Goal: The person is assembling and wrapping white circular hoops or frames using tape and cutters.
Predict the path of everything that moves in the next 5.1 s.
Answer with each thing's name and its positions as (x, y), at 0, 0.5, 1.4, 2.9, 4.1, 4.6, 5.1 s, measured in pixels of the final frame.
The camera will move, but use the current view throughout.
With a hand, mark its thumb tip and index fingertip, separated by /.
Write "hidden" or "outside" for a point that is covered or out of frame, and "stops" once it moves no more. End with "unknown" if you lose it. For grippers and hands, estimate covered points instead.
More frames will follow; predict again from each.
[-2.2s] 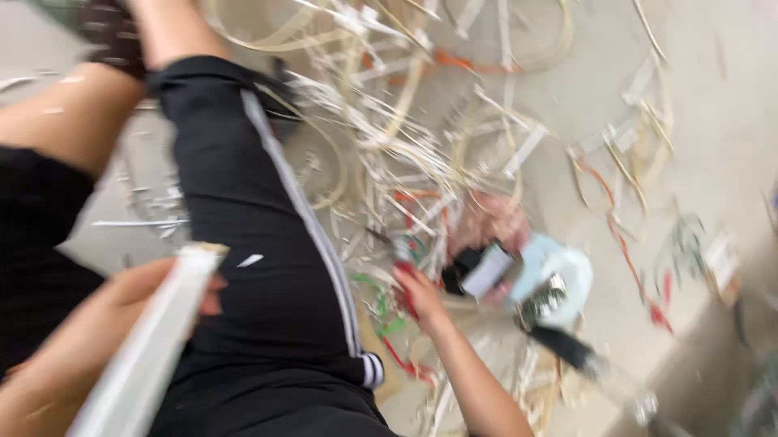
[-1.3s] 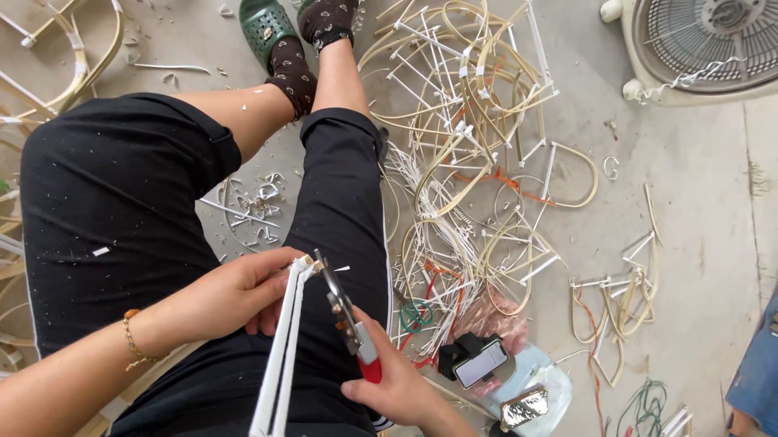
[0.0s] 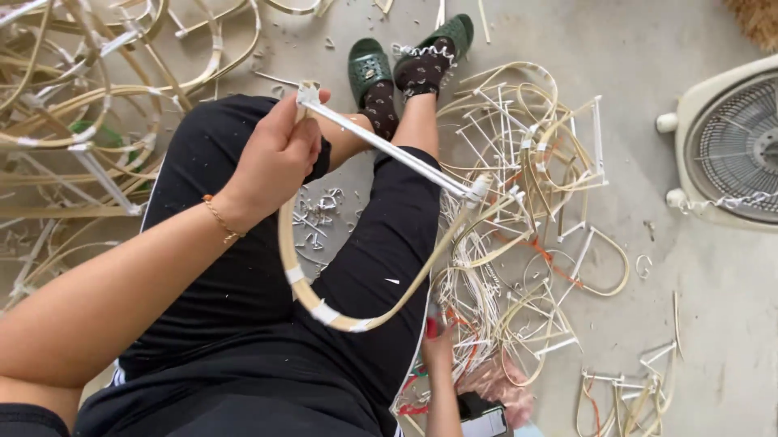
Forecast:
taped bamboo hoop frame with white crossbar: (371, 212) (352, 164) hidden hidden hidden hidden hidden
red-handled cutters: (432, 327) hidden hidden hidden (400, 304) stops
green-handled scissors: (414, 323) (414, 323) (414, 323) (414, 323) (414, 323) (414, 323) (443, 321)
larger bamboo hoop with white crossbar: hidden hidden (468, 203) (389, 174) hidden hidden (318, 172)
smaller bamboo hoop with white crossbar: hidden hidden (467, 206) (390, 186) hidden hidden (317, 177)
left hand: (314, 126)/(331, 99) (271, 74)/(272, 32) (303, 75)/(290, 54) (325, 219)/(330, 216) unknown
right hand: (422, 324)/(442, 314) (410, 302)/(409, 290) (436, 233)/(437, 230) (414, 287)/(461, 267) (408, 321)/(408, 319) (396, 328)/(403, 315) (441, 306)/(431, 315)

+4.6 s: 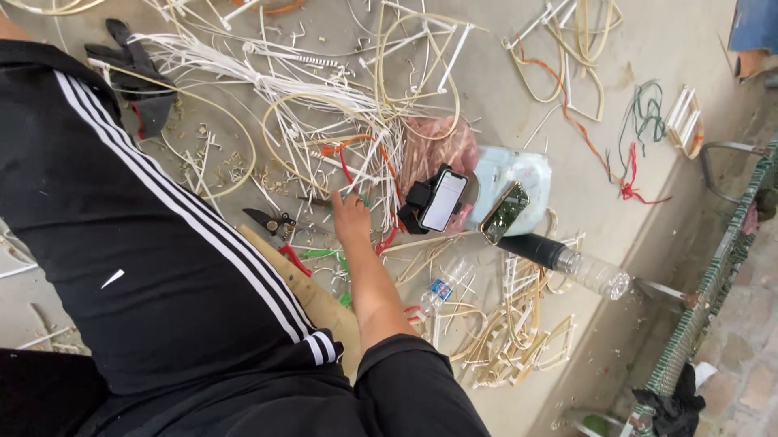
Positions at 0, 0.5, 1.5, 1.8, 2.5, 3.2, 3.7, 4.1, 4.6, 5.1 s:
green-handled scissors: (338, 203) (347, 189) (149, 369) (199, 312) (135, 395) (130, 386) (211, 315) (306, 201) (168, 341) (183, 385)
right hand: (342, 206)/(337, 190) (329, 181)/(332, 195) (139, 370)/(123, 377) (187, 315)/(217, 342) outside/(141, 414) (100, 424)/(124, 408) (200, 314)/(210, 325) (281, 201)/(284, 196) (115, 383)/(118, 345) (159, 414)/(180, 429)

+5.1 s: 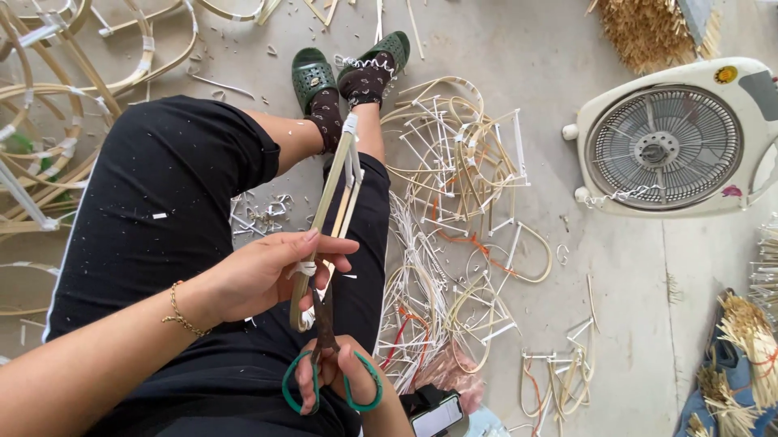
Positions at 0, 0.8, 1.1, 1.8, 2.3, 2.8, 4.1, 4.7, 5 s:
green-handled scissors: (327, 350) (330, 346) (324, 343) (402, 304) (390, 380) stops
larger bamboo hoop with white crossbar: (326, 218) (339, 225) (337, 217) (338, 199) (314, 235) (288, 270) (278, 291) (287, 293) (286, 296)
smaller bamboo hoop with white crossbar: (333, 225) (343, 229) (331, 222) (332, 194) (312, 239) (291, 275) (278, 294) (287, 295) (288, 299)
left hand: (315, 235)/(352, 250) (324, 243)/(359, 268) (325, 257)/(360, 273) (321, 245)/(327, 205) (267, 93)/(261, 44) (303, 226)/(306, 205) (292, 234)/(304, 190) (300, 327)/(289, 304) (298, 240)/(310, 202)
right hand: (356, 343)/(307, 374) (352, 342)/(306, 370) (340, 340)/(303, 362) (392, 317)/(405, 311) (369, 266)/(370, 251) (389, 247)/(405, 226) (336, 215)/(340, 188) (357, 207)/(344, 205) (363, 223)/(351, 216)

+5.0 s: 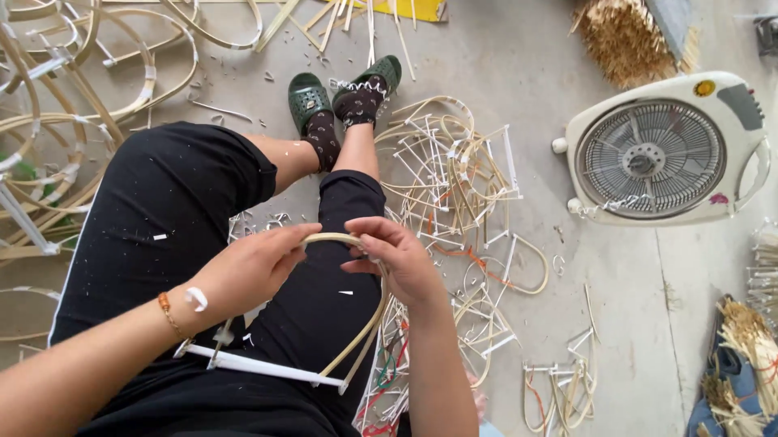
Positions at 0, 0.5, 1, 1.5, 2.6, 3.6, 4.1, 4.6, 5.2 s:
larger bamboo hoop with white crossbar: (292, 310) (294, 300) (287, 304) (307, 287) (320, 230) (351, 258) (336, 259) (329, 258) (175, 184)
smaller bamboo hoop with white crossbar: (294, 312) (298, 302) (291, 306) (312, 280) (318, 233) (326, 311) (326, 311) (326, 311) (332, 305)
left hand: (304, 254)/(315, 217) (296, 241)/(319, 208) (294, 242)/(310, 211) (260, 251)/(274, 249) (263, 207)/(287, 200) (296, 242)/(316, 209) (286, 239)/(295, 201) (285, 233)/(290, 198) (209, 192)/(235, 190)
right hand: (366, 236)/(354, 229) (401, 237)/(369, 237) (430, 248)/(430, 234) (391, 300)/(387, 283) (390, 246)/(384, 236) (459, 246)/(452, 218) (397, 256)/(405, 226) (381, 264)/(391, 232) (388, 304)/(399, 287)

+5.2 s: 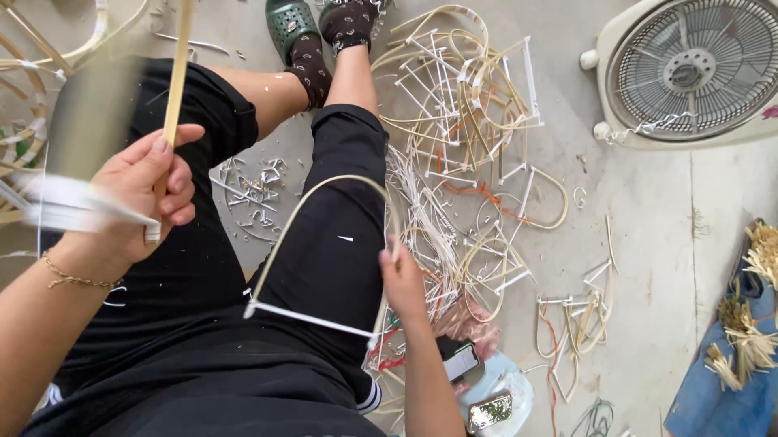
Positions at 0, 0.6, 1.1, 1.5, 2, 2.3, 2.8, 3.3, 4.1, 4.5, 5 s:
larger bamboo hoop with white crossbar: (122, 134) (383, 251) (333, 207) (333, 207) (332, 202) (331, 202) (331, 199) (330, 191) (328, 185) (298, 174) (272, 199)
smaller bamboo hoop with white crossbar: (328, 257) (323, 195) (330, 209) (330, 208) (332, 202) (331, 204) (330, 201) (331, 193) (328, 187) (298, 178) (271, 204)
left hand: (164, 141)/(197, 138) (273, 199)/(283, 177) (264, 193)/(293, 193) (274, 203)/(294, 192) (273, 205)/(292, 190) (274, 205)/(293, 190) (277, 202)/(294, 188) (275, 194)/(293, 184) (266, 185)/(283, 169) (215, 181)/(225, 165) (190, 198)/(195, 181)
right hand: (388, 253)/(399, 235) (421, 234)/(420, 217) (401, 208)/(405, 202) (401, 206)/(411, 190) (397, 203)/(409, 187) (396, 203)/(408, 187) (396, 199)/(402, 191) (394, 196)/(391, 188) (401, 186)/(394, 177) (368, 191)/(372, 182) (335, 220)/(342, 207)

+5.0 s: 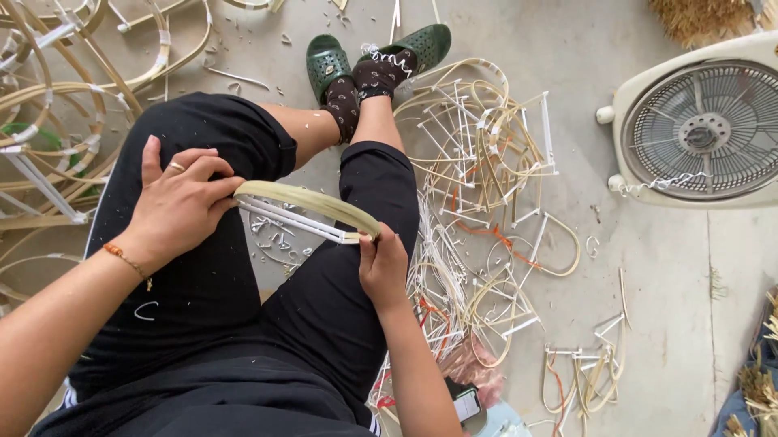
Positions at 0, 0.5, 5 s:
left hand: (233, 206)/(239, 191) (247, 215)/(277, 192) unknown
right hand: (363, 236)/(370, 224) (363, 243)/(370, 234) (403, 291)/(400, 293)

